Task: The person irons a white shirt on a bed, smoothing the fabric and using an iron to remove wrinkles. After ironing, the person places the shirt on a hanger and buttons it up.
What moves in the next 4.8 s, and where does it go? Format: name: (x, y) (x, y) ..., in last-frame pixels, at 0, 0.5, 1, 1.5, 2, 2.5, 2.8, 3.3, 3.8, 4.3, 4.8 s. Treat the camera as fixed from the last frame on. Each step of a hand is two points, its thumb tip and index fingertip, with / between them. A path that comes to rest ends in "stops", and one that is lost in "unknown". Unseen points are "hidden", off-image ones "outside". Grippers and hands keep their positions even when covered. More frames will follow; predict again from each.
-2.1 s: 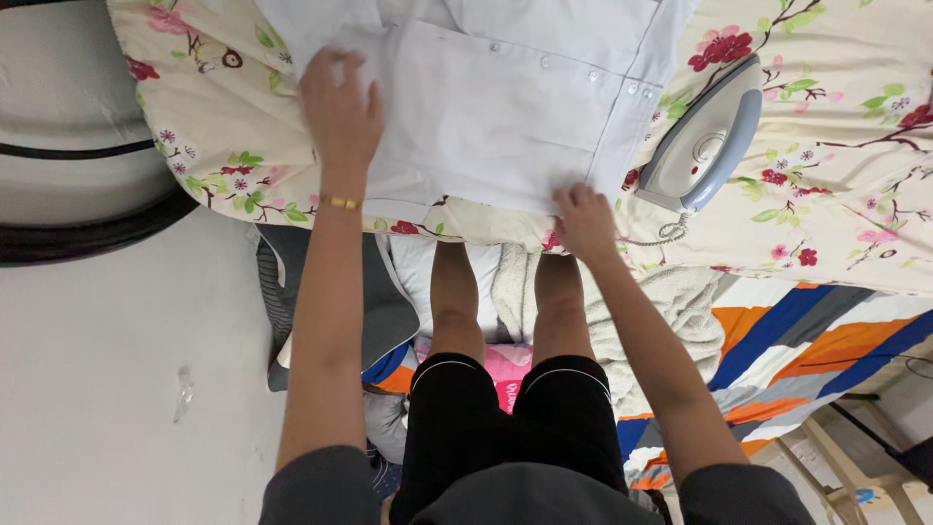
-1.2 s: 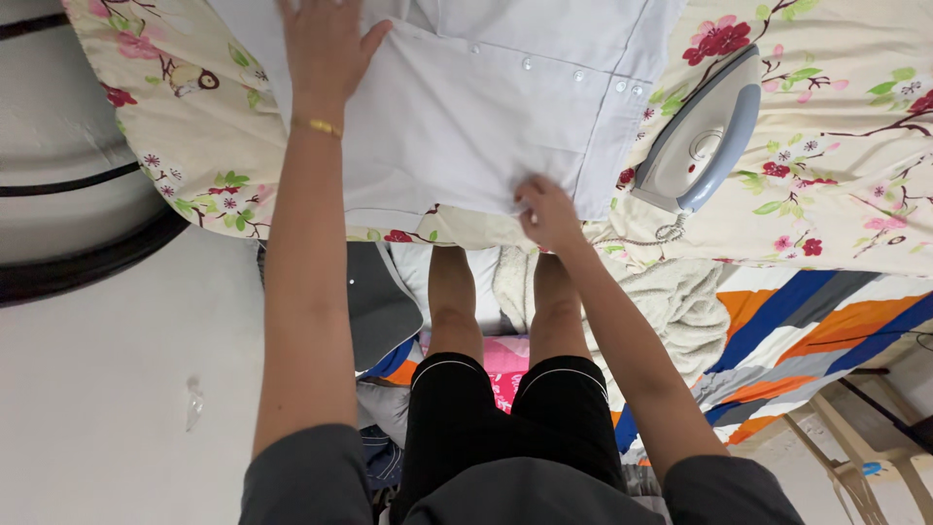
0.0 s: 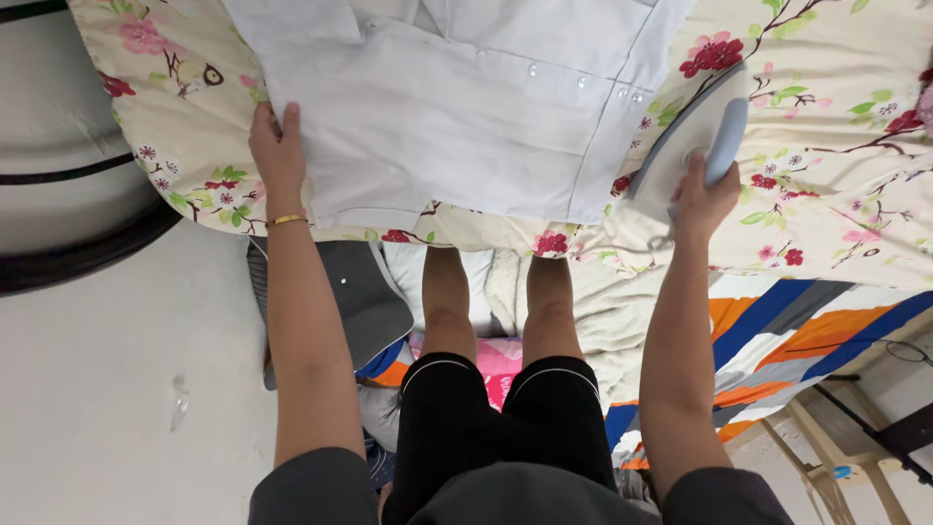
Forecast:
white button-up shirt: (459, 90) (452, 97) (450, 86) (450, 86) (450, 86) (450, 86) (450, 86) (450, 86) (450, 86) (450, 86) (462, 61)
white and blue clothes iron: (692, 153) (511, 174) (522, 166) (424, 149) (497, 162) (450, 162) (488, 176) (566, 186) (410, 146) (434, 149) (362, 122)
left hand: (295, 104)/(286, 109) (284, 100)/(274, 103) (276, 90)/(269, 88) (272, 91)/(264, 85) (272, 91)/(268, 88) (271, 90)/(260, 77) (273, 89)/(260, 82) (295, 101)/(252, 102) (274, 71)/(259, 64) (267, 69)/(262, 68) (319, 51)/(302, 22)
right hand: (691, 155)/(698, 165) (490, 195)/(518, 183) (501, 191)/(528, 177) (406, 180)/(438, 166) (476, 190)/(505, 176) (456, 175)/(458, 157) (500, 182)/(501, 169) (576, 192)/(588, 187) (402, 163)/(427, 148) (423, 168)/(445, 154) (331, 142)/(362, 128)

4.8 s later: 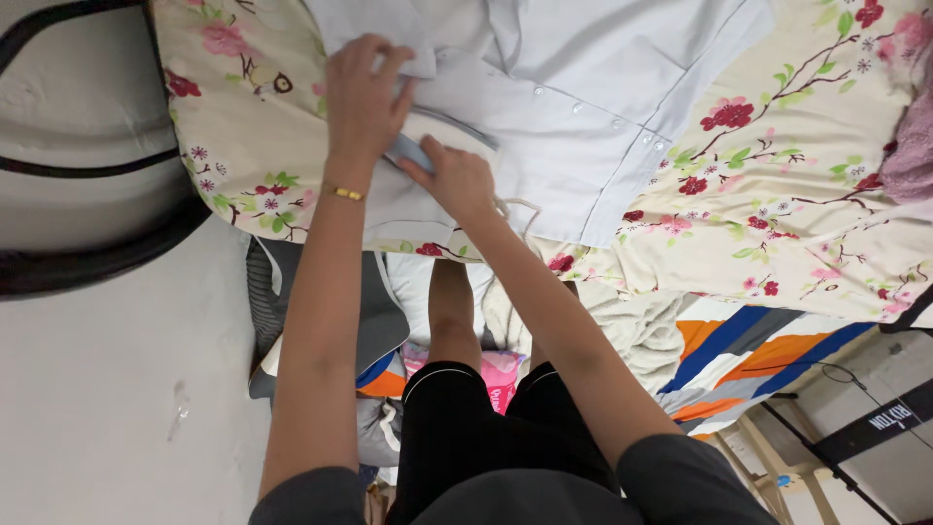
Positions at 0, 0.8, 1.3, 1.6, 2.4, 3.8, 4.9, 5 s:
white button-up shirt: (525, 99) (520, 94) (516, 93) (516, 93) (521, 77) hidden (528, 94) (528, 94)
white and blue clothes iron: (434, 146) (598, 162) (556, 134) (597, 207) (494, 162) (488, 158) (430, 136) (504, 168)
left hand: (411, 80)/(403, 54) (443, 46)/(439, 37) (367, 98)/(314, 87) (333, 85)/(326, 89) (353, 93)/(340, 65) unknown
right hand: (402, 162)/(429, 151) (590, 176)/(610, 171) (548, 153)/(570, 145) (586, 222)/(602, 210) (476, 183)/(499, 172) (473, 175)/(498, 170) (412, 159)/(440, 143) (504, 189)/(529, 180)

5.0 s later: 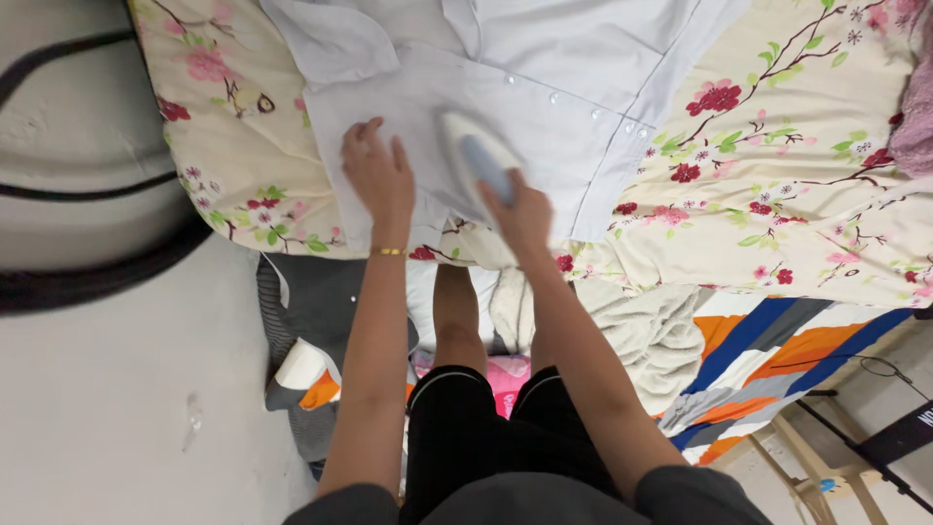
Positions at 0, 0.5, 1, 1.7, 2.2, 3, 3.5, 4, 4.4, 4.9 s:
white button-up shirt: (503, 93) (487, 100) (509, 79) outside outside (471, 176) (472, 149) (452, 141) stops
white and blue clothes iron: (484, 165) (699, 170) stops
left hand: (397, 138)/(377, 118) (369, 189)/(316, 190) (370, 158)/(340, 118) unknown
right hand: (481, 184)/(506, 174) (633, 202)/(705, 178) (558, 247)/(576, 204) (717, 99)/(762, 60) (851, 65)/(865, 43) (605, 318)/(606, 305) (607, 203)/(610, 190) (636, 146)/(646, 96) (645, 127)/(649, 100) (653, 126)/(658, 110)

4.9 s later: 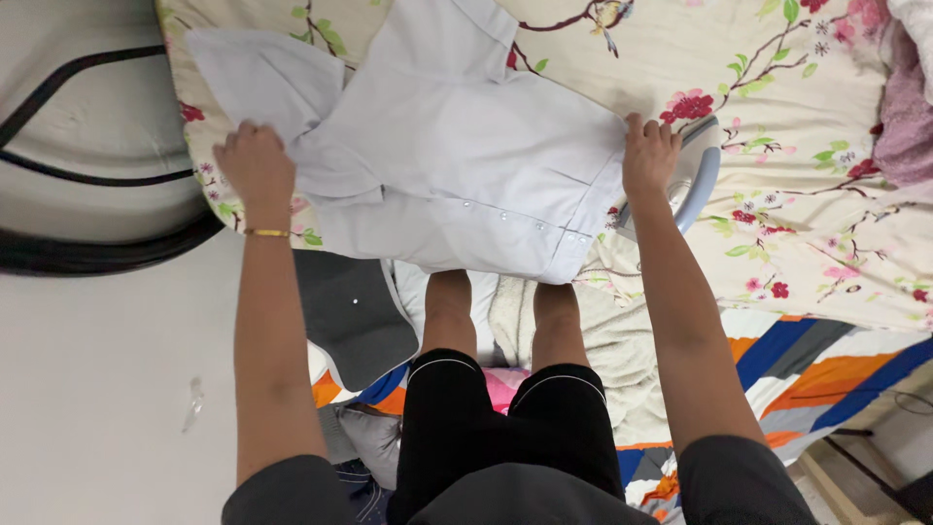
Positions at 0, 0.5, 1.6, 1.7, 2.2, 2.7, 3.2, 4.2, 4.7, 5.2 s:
white button-up shirt: (437, 149) (450, 147) (449, 139) (447, 140) (433, 153) (427, 141) (415, 138) (422, 146) (428, 135) (439, 133)
white and blue clothes iron: (688, 178) (688, 178) (675, 180) (650, 174) (460, 136) (549, 172) (408, 111) (464, 125) (525, 95) (579, 111)
left hand: (273, 151)/(279, 148) (372, 30)/(363, 33) (341, 86)/(331, 87) (342, 89)/(329, 88) (339, 86)/(322, 82) (337, 88)/(323, 86) (317, 70)/(310, 72) (376, 60)/(343, 37) (377, 16)/(369, 9) outside
right hand: (628, 136)/(632, 120) (655, 114)/(653, 110) (678, 172)/(698, 192) (639, 178)/(665, 189) (415, 157)/(453, 141) (508, 189)/(541, 179) (360, 126)/(401, 120) (429, 144)/(467, 133) (489, 115)/(525, 102) (537, 124)/(576, 112)

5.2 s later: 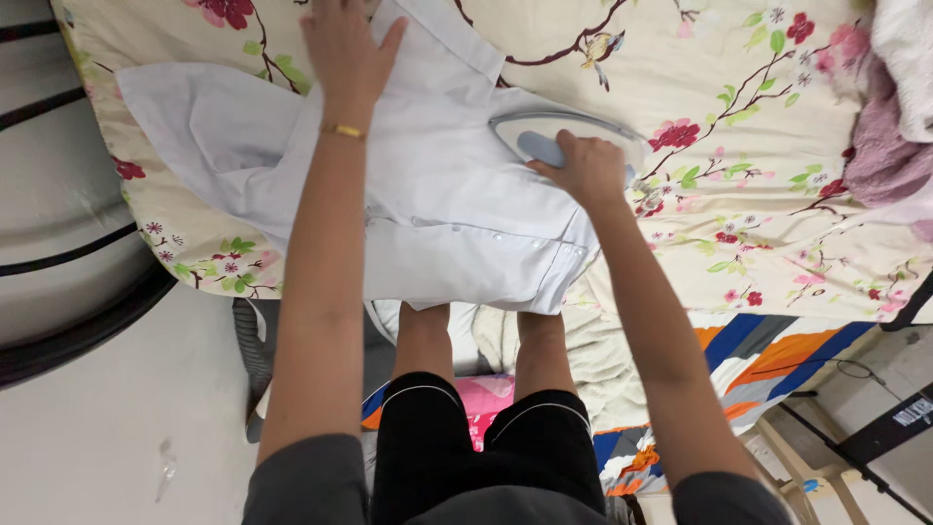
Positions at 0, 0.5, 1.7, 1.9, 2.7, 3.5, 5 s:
white button-up shirt: (423, 178) hidden (399, 173) (402, 169) (405, 161) (411, 161) (419, 183)
white and blue clothes iron: (569, 146) (548, 146) (432, 126) (459, 59) (456, 34) outside (629, 198)
right hand: (527, 164)/(567, 151) (506, 167)/(545, 153) (402, 151)/(443, 128) (440, 85)/(488, 75) (419, 92)/(451, 52) (395, 18)/outside (635, 192)/(656, 200)

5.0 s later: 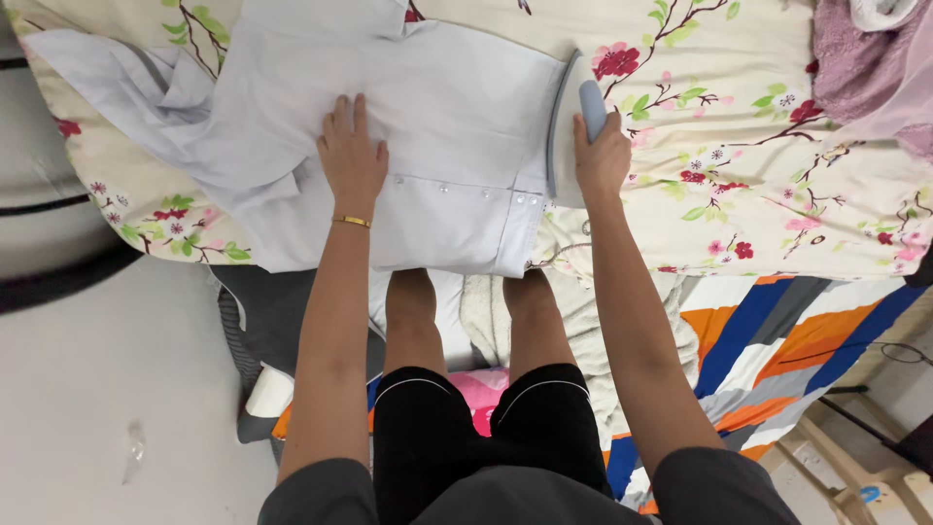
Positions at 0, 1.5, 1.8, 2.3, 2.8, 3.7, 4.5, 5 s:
white button-up shirt: (350, 124) (325, 152) (363, 226) (455, 370) (519, 481) outside outside outside
white and blue clothes iron: (574, 128) (614, 150) stops
left hand: (383, 145)/(360, 99) (259, 167)/(153, 158) (314, 261)/(209, 143) (393, 360)/(384, 348) (333, 523)/(327, 507) outside outside outside
right hand: (578, 120)/(604, 129) (312, 154)/(308, 154) (342, 259)/(336, 246) (530, 514)/(515, 501) outside outside outside outside

